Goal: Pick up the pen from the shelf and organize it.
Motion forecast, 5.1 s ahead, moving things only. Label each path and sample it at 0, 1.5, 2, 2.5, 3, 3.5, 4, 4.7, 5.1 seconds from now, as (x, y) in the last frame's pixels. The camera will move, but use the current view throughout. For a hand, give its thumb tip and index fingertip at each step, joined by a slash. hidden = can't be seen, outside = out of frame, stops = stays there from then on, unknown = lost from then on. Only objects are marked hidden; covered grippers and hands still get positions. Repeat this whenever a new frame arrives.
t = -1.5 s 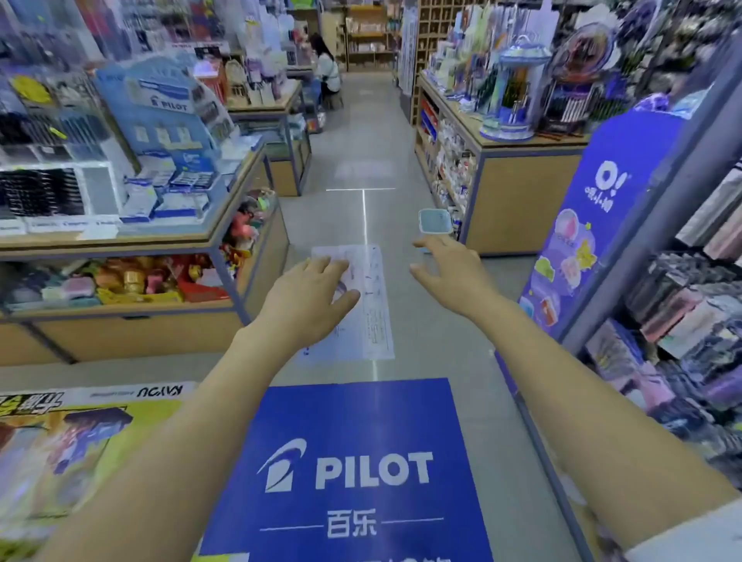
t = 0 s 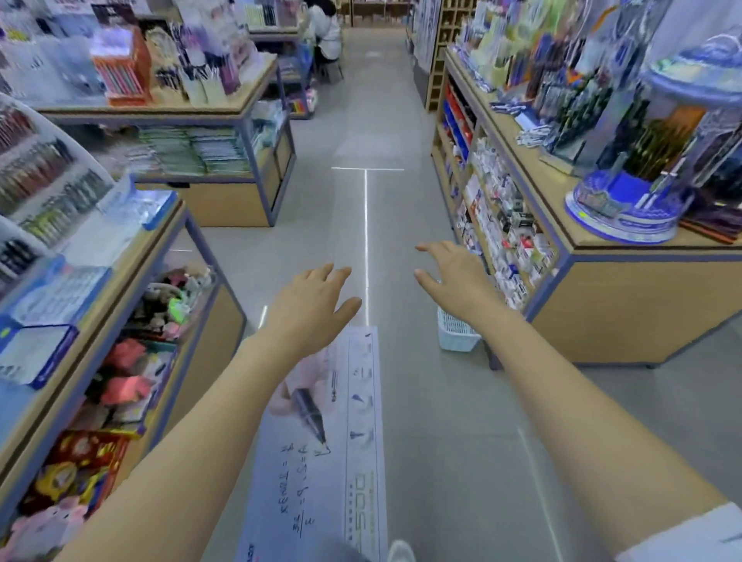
left hand: (358, 293)/(348, 259) (371, 67)/(370, 62) (403, 44)/(406, 41) (453, 57)/(459, 56) (472, 78)/(482, 76) (470, 77)/(478, 85) (467, 86)/(478, 84) (480, 73)/(478, 76) (479, 80)/(477, 82)
right hand: (419, 269)/(421, 249) (392, 69)/(395, 66) (420, 49)/(424, 47) (468, 61)/(473, 61) (481, 83)/(486, 84) (480, 88)/(483, 85) (485, 89)/(488, 89) (478, 81)/(480, 79) (482, 90)/(486, 89)

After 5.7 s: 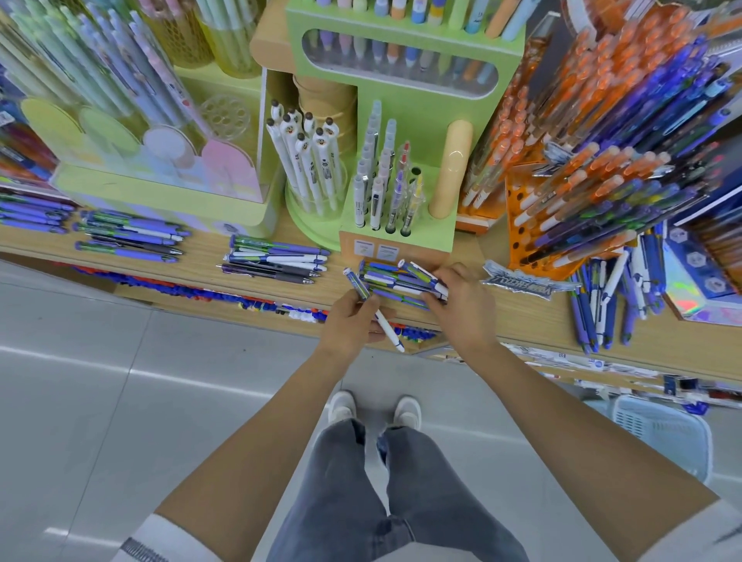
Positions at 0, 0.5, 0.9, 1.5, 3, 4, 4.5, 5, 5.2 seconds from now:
white pen with blue-green clip: (374, 311) (374, 305) (373, 304) (394, 320) outside outside outside stops
few white pens with blue-green clips: (422, 280) (420, 287) (423, 292) (437, 323) outside outside stops
left hand: (376, 297)/(382, 303) (376, 292)/(382, 294) (379, 297)/(380, 296) (423, 311)/(424, 321) outside outside outside outside outside
right hand: (425, 292)/(433, 282) (422, 300)/(430, 292) (422, 311)/(422, 299) (428, 348)/(432, 338) outside outside outside outside outside

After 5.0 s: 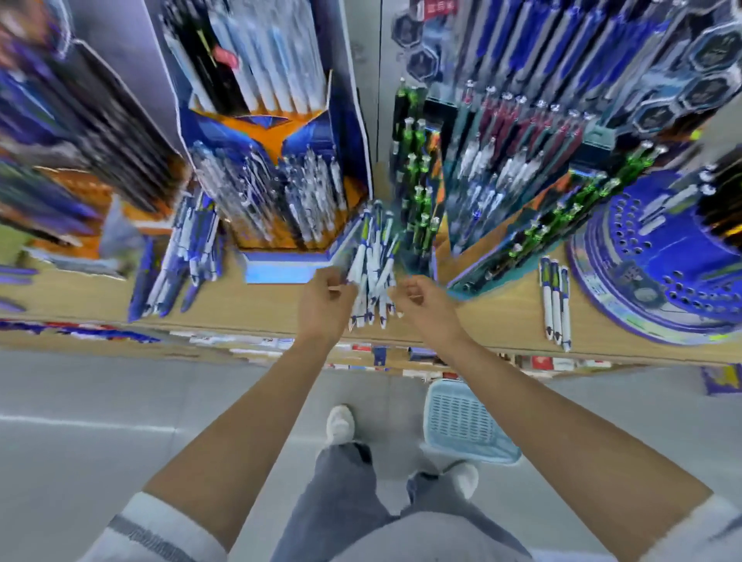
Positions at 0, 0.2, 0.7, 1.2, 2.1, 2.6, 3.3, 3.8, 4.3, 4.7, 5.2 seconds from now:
pair of white pens: hidden hidden (362, 260) (360, 254) (352, 262) (485, 353) (557, 288) (551, 284) (551, 292) hidden hidden
pair of white pens: hidden hidden (386, 260) (389, 258) (400, 279) (543, 362) (605, 306) (587, 293) (576, 296) hidden hidden
left hand: (353, 283)/(342, 274) (367, 277)/(351, 276) (368, 278)/(356, 290) (355, 272)/(351, 270) (355, 290)/(349, 301) (491, 385)/(474, 395) (560, 307)/(545, 318) (552, 319)/(539, 283) (553, 333)/(541, 305) (396, 331)/(392, 327) (368, 316)/(349, 298)
right hand: (388, 288)/(396, 288) (368, 267)/(382, 287) (383, 271)/(384, 289) (373, 274)/(390, 286) (401, 301)/(398, 311) (549, 386)/(544, 401) (610, 316)/(603, 326) (580, 316)/(597, 299) (571, 320)/(581, 284) (468, 334)/(461, 323) (373, 298)/(388, 304)

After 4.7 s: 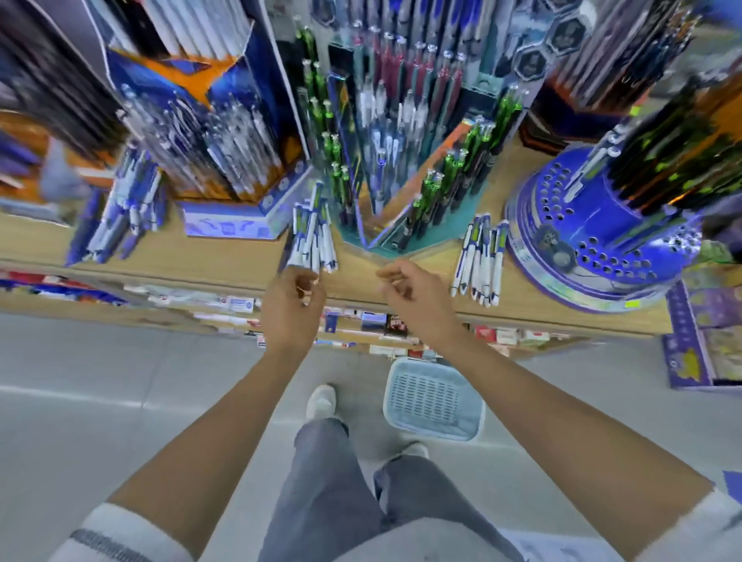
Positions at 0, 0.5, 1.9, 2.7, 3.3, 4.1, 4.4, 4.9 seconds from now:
white pen with blue-green clip: hidden (300, 240) (326, 272) (471, 249) (475, 253) hidden hidden hidden
small bunch of white pens: hidden (318, 236) (377, 276) (520, 255) (500, 256) hidden hidden hidden
left hand: (317, 281)/(314, 278) (301, 271)/(286, 255) (317, 292)/(319, 292) (468, 265)/(462, 260) (472, 285)/(470, 253) (270, 272)/(280, 254) (274, 272)/(280, 258) (287, 262)/(272, 267)
right hand: (383, 286)/(378, 276) (307, 255)/(323, 261) (372, 300)/(378, 299) (515, 270)/(518, 277) (488, 283)/(510, 246) (294, 273)/(299, 240) (286, 259)/(311, 244) (295, 269)/(328, 241)

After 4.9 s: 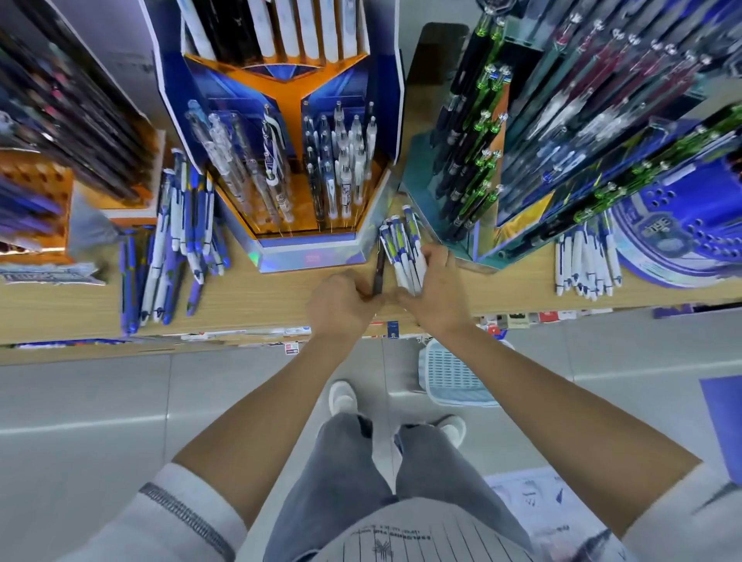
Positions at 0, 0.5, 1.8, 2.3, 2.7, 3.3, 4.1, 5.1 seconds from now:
small bunch of white pens: (406, 253) (406, 255) (420, 259) (495, 294) (626, 286) (596, 233) (594, 240) hidden
black pen: (379, 269) (372, 267) (370, 266) (437, 289) (578, 315) (565, 262) (563, 260) (529, 288)
three white pens: (394, 269) (394, 269) (394, 269) (394, 269) (394, 269) (394, 269) (394, 269) (407, 261)
left hand: (389, 288)/(369, 294) (376, 286)/(356, 310) (369, 283)/(371, 290) (434, 308)/(439, 316) (572, 335)/(569, 350) (559, 279)/(561, 289) (555, 277)/(560, 283) (423, 293)/(402, 287)
right hand: (392, 292)/(421, 255) (384, 296)/(423, 268) (417, 290)/(423, 277) (497, 340)/(500, 314) (620, 326)/(636, 304) (601, 253)/(620, 237) (594, 250)/(606, 247) (520, 280)/(527, 288)

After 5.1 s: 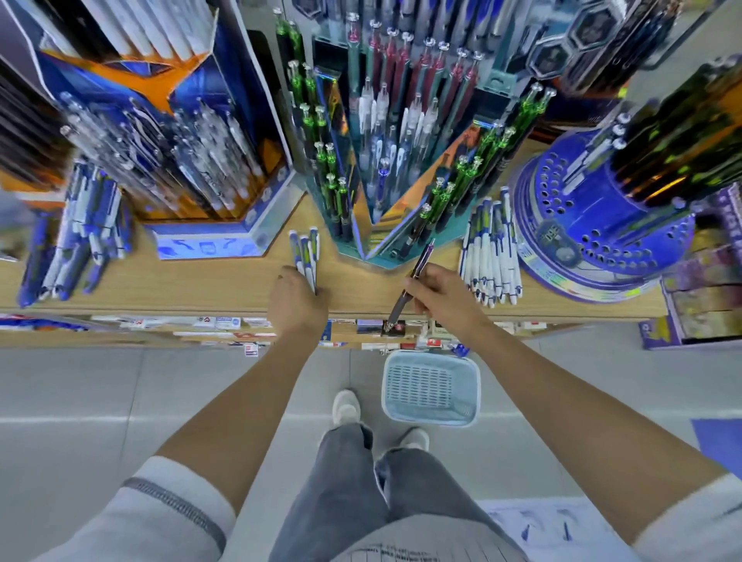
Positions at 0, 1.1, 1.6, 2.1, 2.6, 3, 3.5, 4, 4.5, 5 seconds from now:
black pen: (409, 287) (539, 279) (517, 261) (504, 243) (517, 259) (516, 251) (611, 320) outside outside outside
three white pens: (306, 257) (486, 260) (484, 230) (488, 227) (482, 235) (482, 235) hidden hidden hidden hidden
left hand: (316, 289)/(298, 282) (494, 284)/(487, 287) (485, 258)/(476, 228) (483, 257)/(473, 216) (466, 256)/(464, 216) (470, 278)/(469, 229) (560, 310)/(585, 261) (699, 330)/(678, 299) outside (724, 163)/(706, 135)
right hand: (404, 280)/(409, 288) (529, 285)/(532, 281) (512, 257)/(518, 241) (497, 237)/(503, 216) (502, 256)/(503, 240) (507, 255)/(506, 254) (604, 316)/(603, 302) outside outside outside

